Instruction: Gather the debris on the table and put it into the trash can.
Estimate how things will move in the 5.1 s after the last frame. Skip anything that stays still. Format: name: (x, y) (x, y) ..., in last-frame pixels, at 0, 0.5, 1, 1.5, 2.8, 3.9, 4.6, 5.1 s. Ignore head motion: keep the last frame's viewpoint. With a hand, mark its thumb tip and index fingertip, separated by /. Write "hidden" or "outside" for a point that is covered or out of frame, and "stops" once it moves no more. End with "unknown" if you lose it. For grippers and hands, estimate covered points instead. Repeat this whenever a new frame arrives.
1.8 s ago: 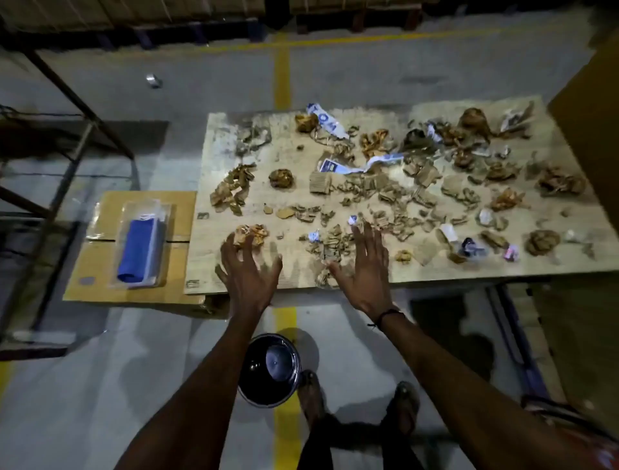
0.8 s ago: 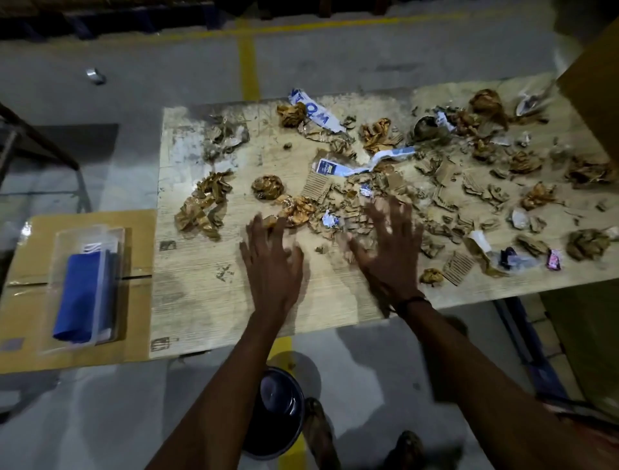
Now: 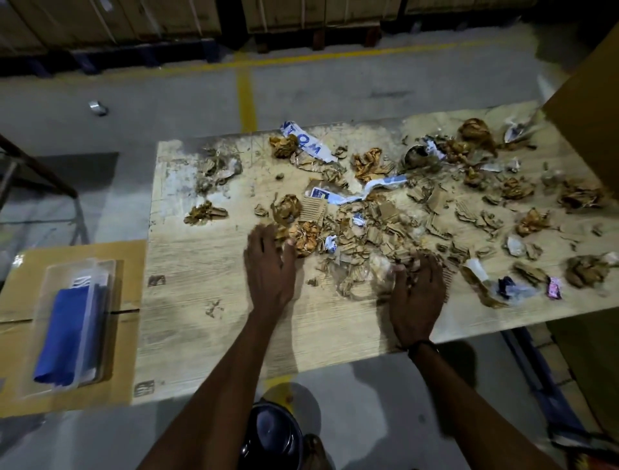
pile of cardboard and paper scraps: (360, 237) (359, 232) (369, 231) (373, 225) (374, 228) (361, 219) stops
small brown tape ball: (286, 207) (296, 201) (306, 200) (319, 204) stops
small brown tape wad: (283, 145) (283, 145) (283, 145) (283, 145) (283, 145) (283, 145) (283, 145) (300, 138)
crumpled orange-brown paper: (303, 237) (311, 231) (323, 229) (333, 230) (344, 237) (335, 244) stops
crumpled clear tape: (219, 168) (219, 168) (219, 168) (219, 168) (219, 168) (231, 173) (288, 189) (308, 171)
left hand: (287, 240)/(270, 227) (314, 233)/(294, 214) (326, 233)/(308, 214) (330, 237)/(315, 221) (351, 250)/(329, 230) (255, 194)/(244, 187) (274, 162)/(270, 161) (297, 146)/(282, 132)
right hand: (405, 268)/(420, 257) (392, 246)/(401, 231) (412, 257)/(430, 248) (450, 260)/(450, 248) (419, 293)/(448, 263) (364, 259)/(402, 246) stops

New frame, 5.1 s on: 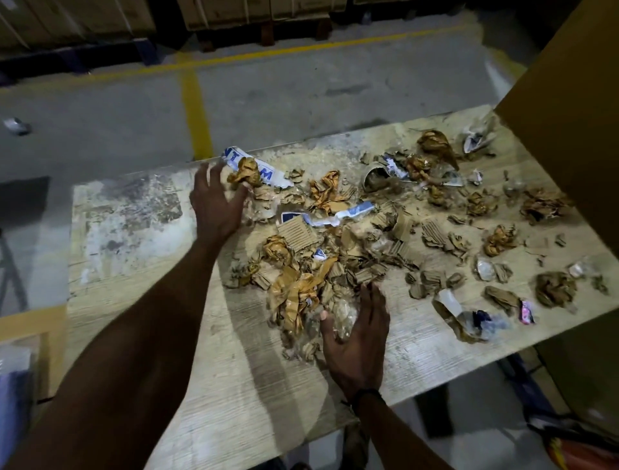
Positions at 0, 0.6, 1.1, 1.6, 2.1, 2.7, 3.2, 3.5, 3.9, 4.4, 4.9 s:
pile of cardboard and paper scraps: (324, 257) (325, 264) (342, 259) (344, 252) (355, 243) (344, 249) (344, 249) (344, 249) (344, 249) (354, 238) (354, 239)
blue and white paper strip: (329, 218) (344, 220) (354, 224) (359, 211) stops
white tape with blue letters: (257, 168) (300, 184) (288, 178) stops
small brown tape wad: (246, 172) (296, 203) (309, 199) (309, 199) hidden hidden hidden hidden hidden hidden hidden
crumpled orange-brown paper: (300, 291) (300, 291) (310, 304) (308, 291) (333, 267) hidden hidden hidden hidden hidden hidden
left hand: (243, 184)/(224, 167) (299, 196)/(304, 183) (321, 237)/(316, 223) (304, 308)/(284, 291) (331, 285)/(303, 270) (288, 320)/(253, 297) (182, 374)/(132, 371) (286, 341)/(248, 317) (326, 297)/(285, 281) (345, 281)/(305, 270) (347, 279)/(307, 267)
right hand: (327, 312)/(367, 287) (330, 311)/(367, 287) (337, 313)/(360, 285) (363, 311)/(381, 280) (383, 294)/(403, 265) (365, 322)/(389, 282) (277, 400)/(270, 361) (324, 370)/(320, 334) (454, 315)/(468, 291) (411, 286)/(408, 261) (419, 274)/(422, 257)

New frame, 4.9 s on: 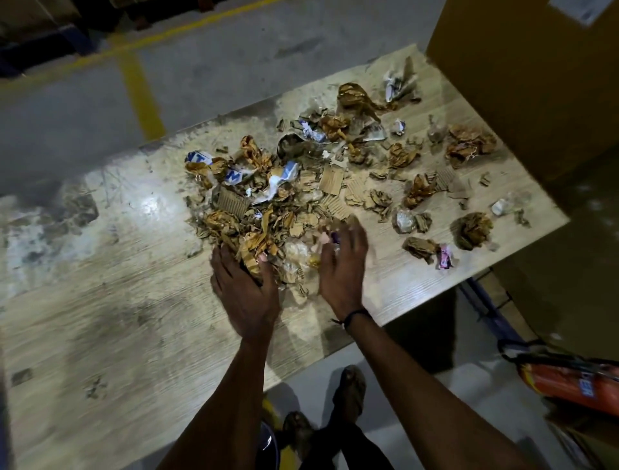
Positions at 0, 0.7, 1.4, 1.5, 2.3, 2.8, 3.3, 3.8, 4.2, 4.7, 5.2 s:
pile of cardboard and paper scraps: (271, 213) (273, 208) (273, 208) (273, 208) (273, 208) (273, 208) (290, 204) (332, 213) (328, 194) (319, 188) (319, 189)
crumpled brown tape ball: (472, 230) (472, 230) (409, 211) (373, 228) hidden hidden hidden hidden hidden hidden hidden
crumpled brown tape wad: (469, 144) (469, 144) (469, 144) (469, 144) (469, 144) (469, 144) (469, 144) (461, 132) (417, 142) (395, 151) (394, 154)
crumpled clear plastic with white label: (399, 85) (399, 85) (399, 85) (399, 85) (399, 85) (399, 85) (399, 85) (399, 85) (397, 111) (364, 114) (363, 125)
left hand: (258, 255)/(221, 249) (259, 257)/(222, 250) (258, 257)/(222, 250) (258, 258)/(221, 250) (368, 213)/(368, 190) (418, 188)/(406, 146) (378, 179)/(376, 154) (418, 106)/(416, 70) (403, 124)/(404, 115) (374, 98)/(362, 89) (373, 121)/(357, 99)
right hand: (327, 239)/(333, 220) (373, 236)/(378, 224) (399, 219)/(402, 214) (363, 228)/(372, 213) (390, 235)/(394, 215) (436, 182)/(454, 165) (388, 186)/(392, 168) (460, 121)/(471, 116) (410, 144)/(413, 137) (403, 121)/(412, 110) (437, 139)/(445, 132)

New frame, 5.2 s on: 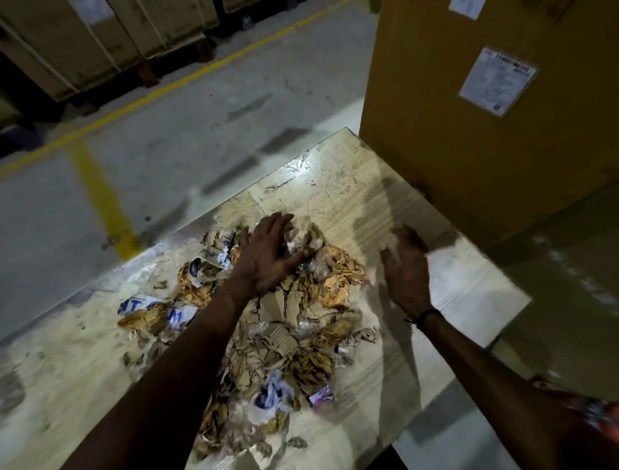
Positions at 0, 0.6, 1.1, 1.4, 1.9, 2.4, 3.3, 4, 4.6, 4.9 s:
pile of cardboard and paper scraps: (266, 325) (249, 331) (246, 339) (242, 340) (237, 344) (240, 347) (235, 343) (233, 340) (227, 343) (227, 343)
pink wrapper: (320, 396) (320, 396) (320, 396) (320, 396) (320, 396) (320, 396) (311, 425) stops
crumpled brown tape wad: (339, 271) (328, 285) hidden hidden hidden hidden hidden hidden hidden hidden
left hand: (309, 247)/(292, 214) (216, 272)/(203, 251) (151, 365)/(139, 346) (186, 349)/(174, 330) (172, 424)/(152, 405) (174, 463)/(145, 454) (210, 404)/(184, 390) (150, 363)/(130, 346) (111, 366)/(98, 347) (169, 436)/(142, 423)
right hand: (381, 246)/(389, 230) (348, 266)/(354, 243) (304, 261)/(312, 236) (278, 287)/(278, 260) (311, 306)/(310, 278) (343, 323)/(347, 290) (301, 365)/(316, 323) (295, 273)/(302, 249) (302, 257)/(308, 232) (334, 339)/(338, 311)

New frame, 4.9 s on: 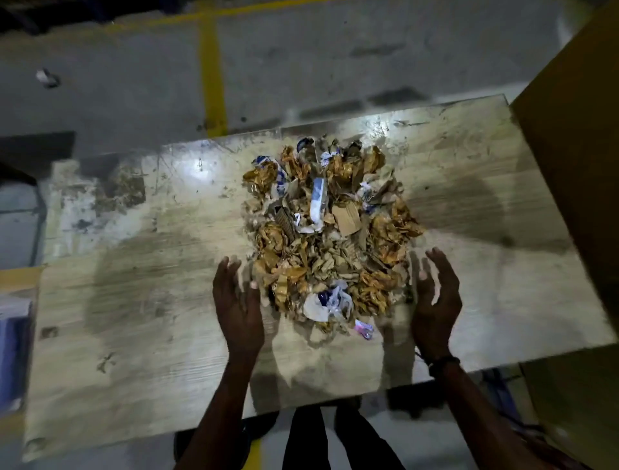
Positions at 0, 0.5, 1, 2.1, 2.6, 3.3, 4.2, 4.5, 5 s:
handful of cardboard and plastic scraps: hidden (337, 309) (334, 298) (271, 285) (93, 298) outside (181, 456) (207, 430) (222, 429)
pink wrapper: (364, 329) (361, 359) hidden hidden hidden hidden hidden hidden hidden
left hand: (252, 280)/(235, 261) (310, 307)/(302, 289) (327, 311)/(318, 295) (219, 351)/(203, 325) outside outside outside outside outside
right hand: (429, 271)/(431, 255) (366, 300)/(372, 284) (350, 310)/(355, 292) (248, 357)/(250, 324) outside outside outside (184, 457)/(185, 453) (201, 446)/(199, 445)

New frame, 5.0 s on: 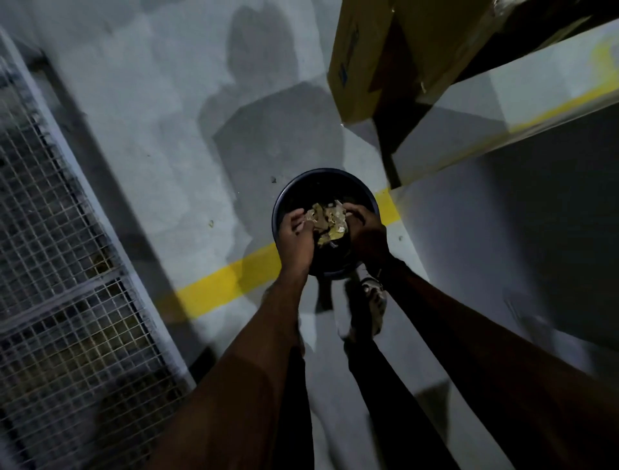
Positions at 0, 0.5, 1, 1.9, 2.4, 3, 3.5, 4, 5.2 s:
left hand: (308, 222)/(304, 213) (287, 224)/(289, 219) (248, 187)/(249, 181) (270, 179)/(271, 181) (293, 206)/(300, 198) (205, 238)/(212, 231) (204, 223)/(205, 217) (206, 227)/(207, 226) (274, 237)/(285, 224)
right hand: (349, 217)/(343, 211) (339, 219)/(333, 213) (290, 148)/(287, 147) (290, 153)/(287, 154) (313, 162)/(307, 161) (236, 218)/(231, 214) (215, 221)/(213, 217) (214, 224)/(212, 222) (324, 236)/(323, 227)

